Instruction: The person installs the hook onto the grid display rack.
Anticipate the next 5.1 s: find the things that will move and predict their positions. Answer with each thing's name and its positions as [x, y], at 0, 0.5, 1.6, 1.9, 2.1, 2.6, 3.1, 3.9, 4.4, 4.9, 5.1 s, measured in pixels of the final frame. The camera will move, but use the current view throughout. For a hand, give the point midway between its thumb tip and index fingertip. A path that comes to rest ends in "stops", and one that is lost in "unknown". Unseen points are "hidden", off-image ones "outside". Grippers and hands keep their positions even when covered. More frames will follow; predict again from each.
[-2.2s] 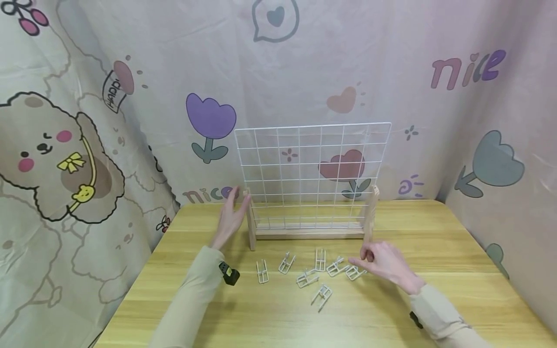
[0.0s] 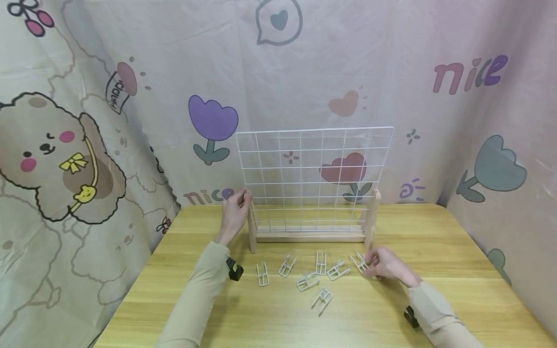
white wire hook: [360, 264] [362, 262] [360, 224] [362, 210] [362, 201] [362, 178] [362, 162] [357, 154] [359, 159] stops
right hand: [362, 274] [365, 275] [358, 234] [360, 221] [362, 212] [360, 186] [360, 170] [355, 162] [356, 167] [357, 170] [357, 174]

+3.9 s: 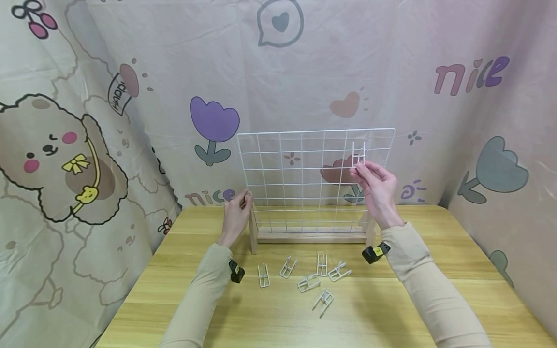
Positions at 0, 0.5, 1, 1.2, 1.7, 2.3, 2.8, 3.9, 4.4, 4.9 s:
right hand: [356, 163] [357, 168] [358, 171] [359, 175] [356, 193] [346, 232] [335, 260] [342, 254] [342, 255] [341, 262]

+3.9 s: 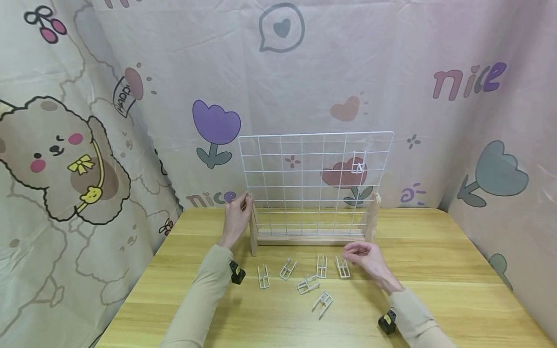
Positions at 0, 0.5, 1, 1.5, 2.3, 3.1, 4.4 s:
white wire hook: [343, 268] [345, 268] [344, 268] [344, 268] [344, 268] [343, 268] [344, 255]
right hand: [341, 256] [341, 257] [341, 264] [342, 269] [343, 272] [342, 275] [343, 259]

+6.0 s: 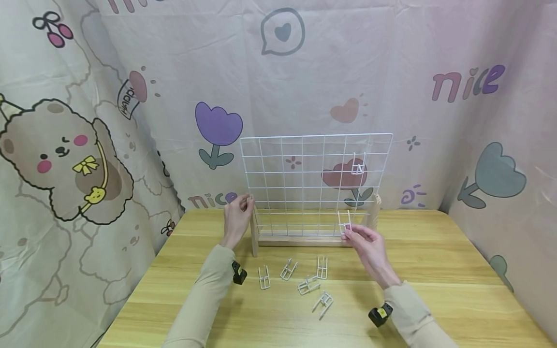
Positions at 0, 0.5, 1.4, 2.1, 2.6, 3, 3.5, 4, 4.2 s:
white wire hook: [346, 225] [341, 213] [331, 189] [325, 177] [322, 170] [318, 167] [318, 161] stops
right hand: [342, 233] [337, 220] [329, 197] [324, 184] [320, 178] [317, 174] [315, 167] stops

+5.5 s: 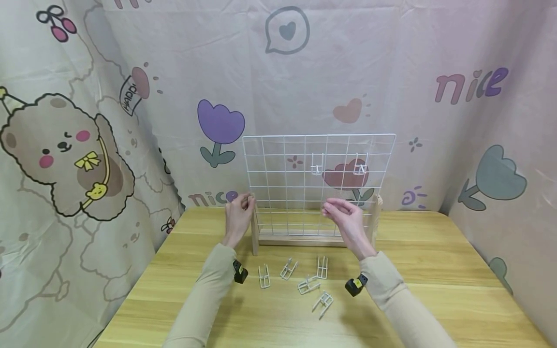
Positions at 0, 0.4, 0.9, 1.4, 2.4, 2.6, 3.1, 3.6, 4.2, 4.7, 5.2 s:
right hand: [322, 205] [322, 239] [319, 254] [329, 253] [331, 260] [327, 262] [328, 265] [330, 272] stops

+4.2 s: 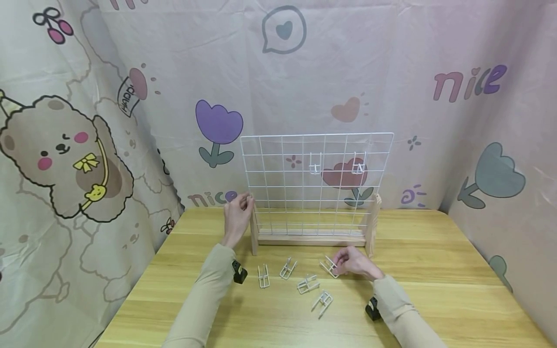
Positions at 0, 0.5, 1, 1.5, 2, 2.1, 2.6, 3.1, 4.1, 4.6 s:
white wire hook: [330, 267] [330, 266] [330, 266] [329, 263] [327, 254] [326, 252] [325, 240] [320, 228] [305, 210] [298, 200]
right hand: [330, 273] [331, 274] [330, 273] [329, 270] [324, 260] [323, 258] [321, 244] [319, 235] [302, 216] [294, 206]

